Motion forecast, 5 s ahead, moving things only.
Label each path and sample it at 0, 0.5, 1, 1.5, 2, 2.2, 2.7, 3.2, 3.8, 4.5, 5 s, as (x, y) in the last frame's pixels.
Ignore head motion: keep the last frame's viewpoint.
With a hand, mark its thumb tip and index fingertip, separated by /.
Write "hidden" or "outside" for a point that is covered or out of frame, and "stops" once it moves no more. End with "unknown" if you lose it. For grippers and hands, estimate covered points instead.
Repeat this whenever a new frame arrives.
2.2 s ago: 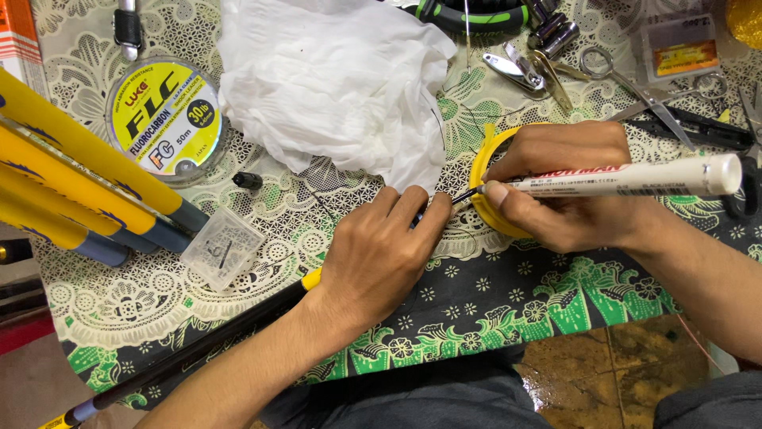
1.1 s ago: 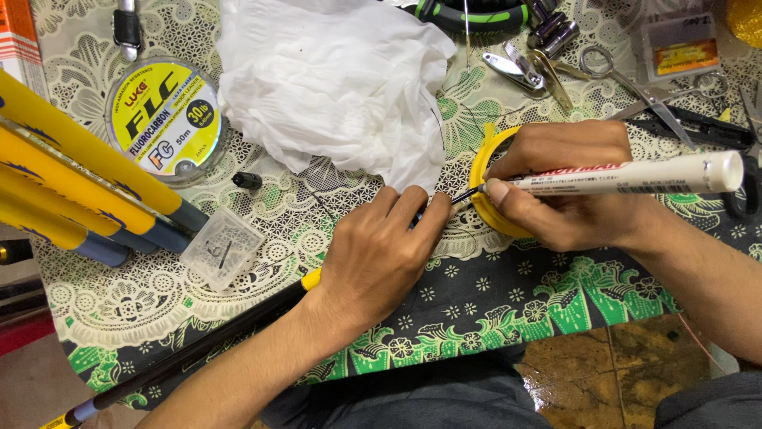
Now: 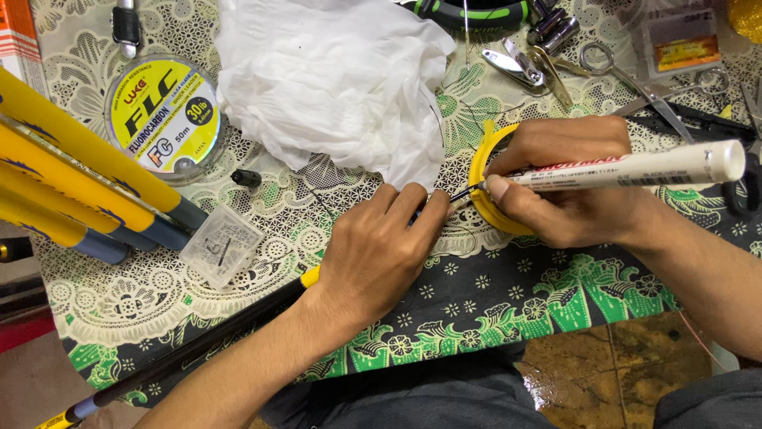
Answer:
white Snowman marker: (613, 172) (610, 175) (606, 177) (607, 177) (606, 176) (607, 175) (605, 177) (605, 179) (607, 178) (609, 177) (677, 138)
right hand: (487, 173)/(493, 184) (487, 177)/(493, 189) (488, 178)/(494, 190) (486, 174)/(490, 183) (485, 174)/(487, 183) (486, 178)/(491, 188) (484, 176)/(488, 186) (483, 182)/(487, 187) (485, 181)/(487, 187) (487, 178)/(489, 186) (583, 87)/(570, 67)

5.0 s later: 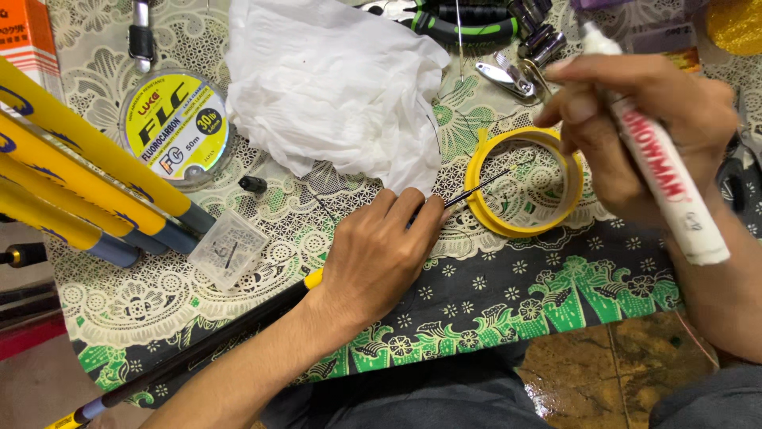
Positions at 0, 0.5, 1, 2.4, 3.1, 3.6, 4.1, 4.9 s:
white Snowman marker: (652, 143) (582, 180) (545, 201) (558, 193) (591, 172) (627, 164) (615, 154) (605, 157)
left hand: (448, 209)/(427, 217) (449, 207)/(428, 217) (451, 212)/(446, 187) (455, 212)/(440, 188) (449, 184)/(447, 192) (447, 191)/(450, 186) stops
right hand: (566, 97)/(555, 79) (533, 172)/(513, 148) (499, 184)/(485, 170) (502, 179)/(499, 165) (514, 165)/(522, 133) (517, 169)/(497, 152) (502, 162)/(500, 165) (496, 164)/(497, 170)

